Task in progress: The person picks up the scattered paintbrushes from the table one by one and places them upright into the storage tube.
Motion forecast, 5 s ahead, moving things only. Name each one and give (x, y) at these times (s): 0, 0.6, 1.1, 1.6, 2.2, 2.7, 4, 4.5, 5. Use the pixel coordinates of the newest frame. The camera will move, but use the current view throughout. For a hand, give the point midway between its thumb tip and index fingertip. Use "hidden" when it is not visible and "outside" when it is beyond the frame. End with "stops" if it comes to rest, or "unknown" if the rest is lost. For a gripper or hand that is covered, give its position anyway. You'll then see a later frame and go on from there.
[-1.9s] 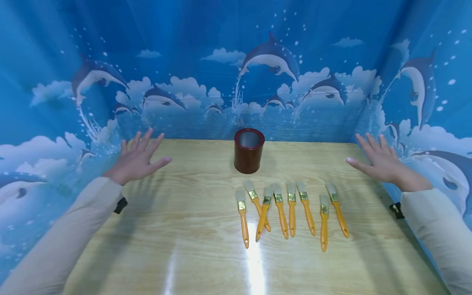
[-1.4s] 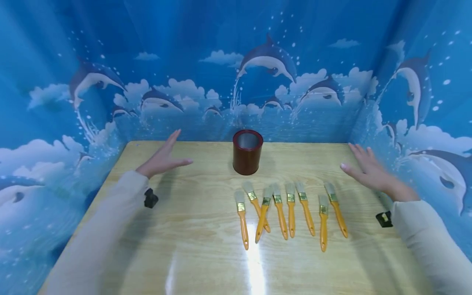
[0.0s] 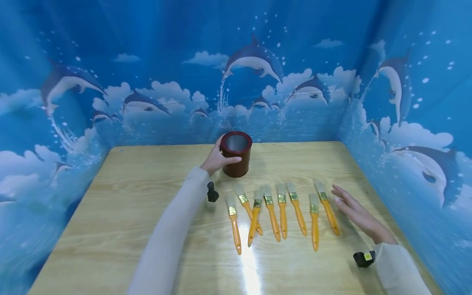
orange-handled paintbrush: (327, 207) (327, 207) (325, 207) (327, 208) (323, 187) (304, 158) (248, 134) (233, 138) (233, 138)
right hand: (335, 192) (331, 192) (321, 196) (322, 198) (320, 177) (305, 154) (248, 134) (260, 136) (290, 152)

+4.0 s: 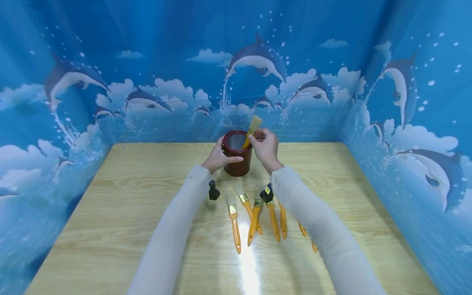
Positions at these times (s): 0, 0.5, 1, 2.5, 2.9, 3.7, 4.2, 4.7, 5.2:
orange-handled paintbrush: (251, 134) (235, 137) stops
orange-handled paintbrush: (314, 245) (314, 245) (314, 245) (314, 221) (317, 222) (321, 204) (306, 171) (289, 137) (273, 118)
right hand: (250, 133) (262, 135) (293, 152) (316, 207) (313, 210) (318, 190) (309, 166) (289, 133) (275, 111)

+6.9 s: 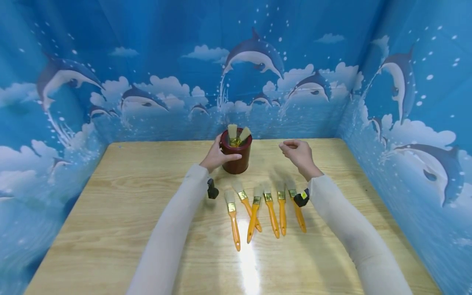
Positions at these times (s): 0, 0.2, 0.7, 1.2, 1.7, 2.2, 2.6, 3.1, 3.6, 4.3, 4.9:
orange-handled paintbrush: (297, 207) (297, 207) (297, 207) (297, 207) (295, 206) (297, 206) (303, 204) (302, 189) (291, 172) (273, 139) (261, 120)
right hand: (281, 144) (286, 153) (298, 179) (296, 192) (292, 195) (294, 197) (299, 194) (300, 178) (292, 163) (275, 136) (263, 117)

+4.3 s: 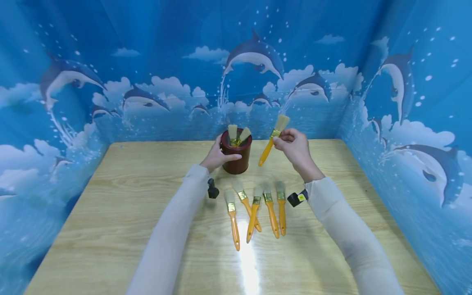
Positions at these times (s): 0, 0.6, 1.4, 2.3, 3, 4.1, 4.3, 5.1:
orange-handled paintbrush: (273, 139) (261, 121) (249, 127) (227, 135) stops
orange-handled paintbrush: (282, 208) (282, 208) (282, 208) (282, 208) (282, 208) (285, 207) (286, 207) (286, 191)
right hand: (275, 136) (263, 118) (250, 126) (280, 158) (289, 186) (280, 199) (281, 200) (282, 181)

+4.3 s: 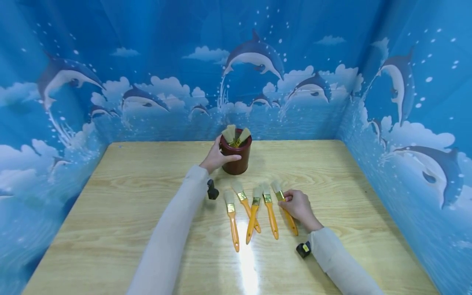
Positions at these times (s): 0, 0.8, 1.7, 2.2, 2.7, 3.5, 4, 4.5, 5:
orange-handled paintbrush: (285, 208) (286, 192) (271, 144) (265, 125) (252, 127) (235, 136) stops
right hand: (281, 201) (282, 182) (270, 139) (265, 125) (254, 123) (253, 138) (269, 165) (272, 189) (267, 199)

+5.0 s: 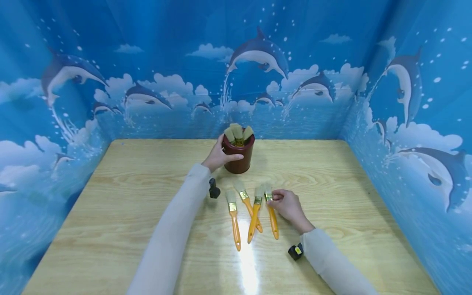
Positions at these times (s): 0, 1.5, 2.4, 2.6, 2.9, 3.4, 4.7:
orange-handled paintbrush: (271, 211) (284, 197) (282, 172) (281, 164) (276, 150) (266, 133) (245, 134)
right hand: (270, 199) (281, 187) (280, 162) (278, 154) (274, 143) (267, 129) (254, 127)

